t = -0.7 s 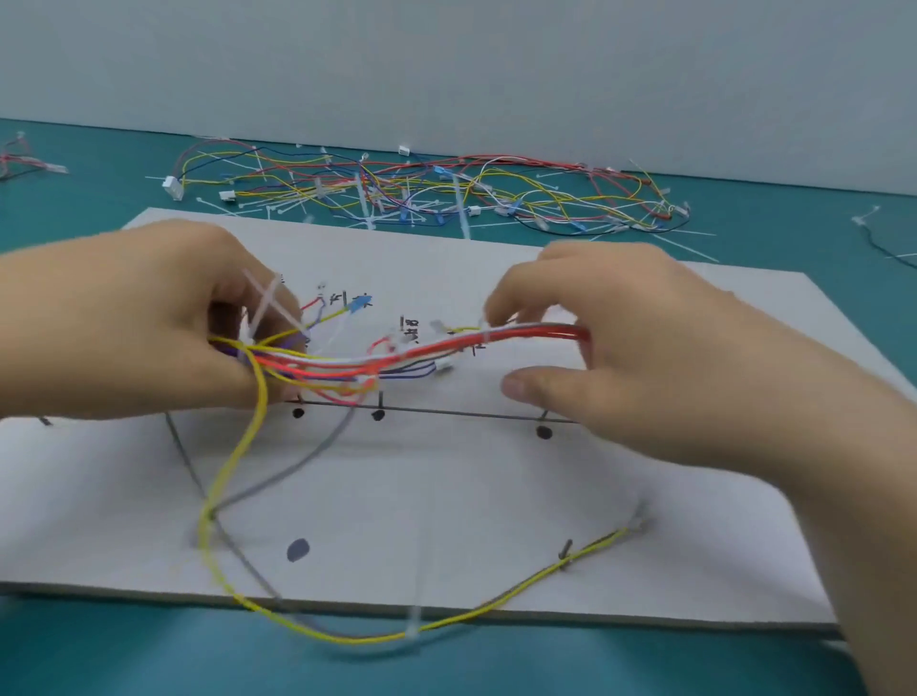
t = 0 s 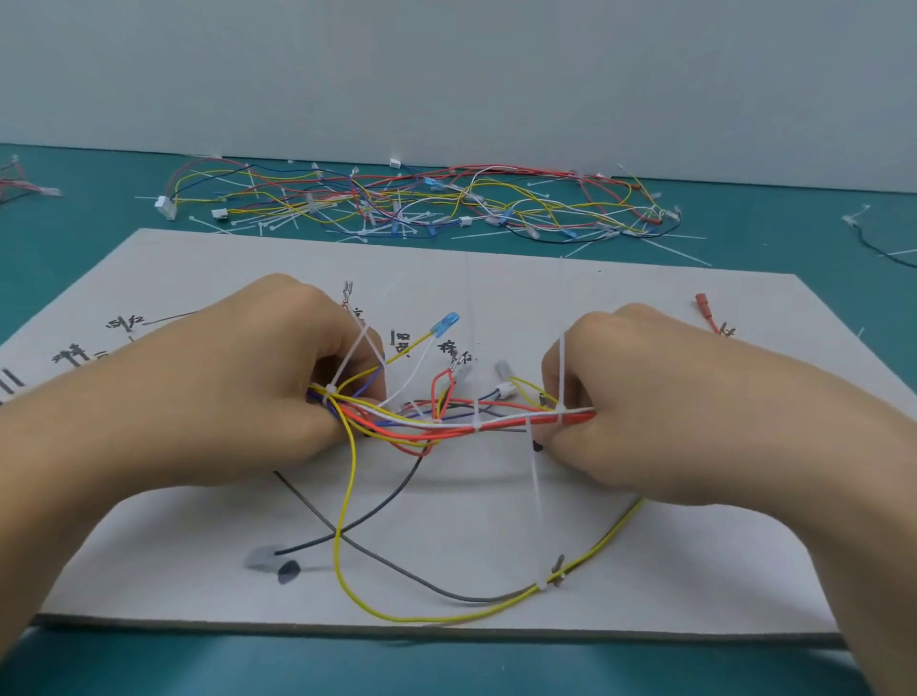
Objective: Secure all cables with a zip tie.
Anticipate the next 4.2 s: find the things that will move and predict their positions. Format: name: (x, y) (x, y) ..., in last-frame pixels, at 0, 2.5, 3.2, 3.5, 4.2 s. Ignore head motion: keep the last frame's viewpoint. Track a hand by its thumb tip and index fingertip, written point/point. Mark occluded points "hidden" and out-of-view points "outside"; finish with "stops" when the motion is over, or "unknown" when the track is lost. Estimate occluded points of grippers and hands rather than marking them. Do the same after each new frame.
multicolored wire harness with zip ties: (451, 426) (373, 211) (723, 196) (859, 190) (859, 190)
left hand: (366, 412)/(367, 418) (347, 271)/(352, 322) (360, 384)/(379, 351) (293, 410)/(317, 361) (307, 391)/(298, 396)
right hand: (530, 412)/(575, 415) (340, 501)/(372, 401) unknown

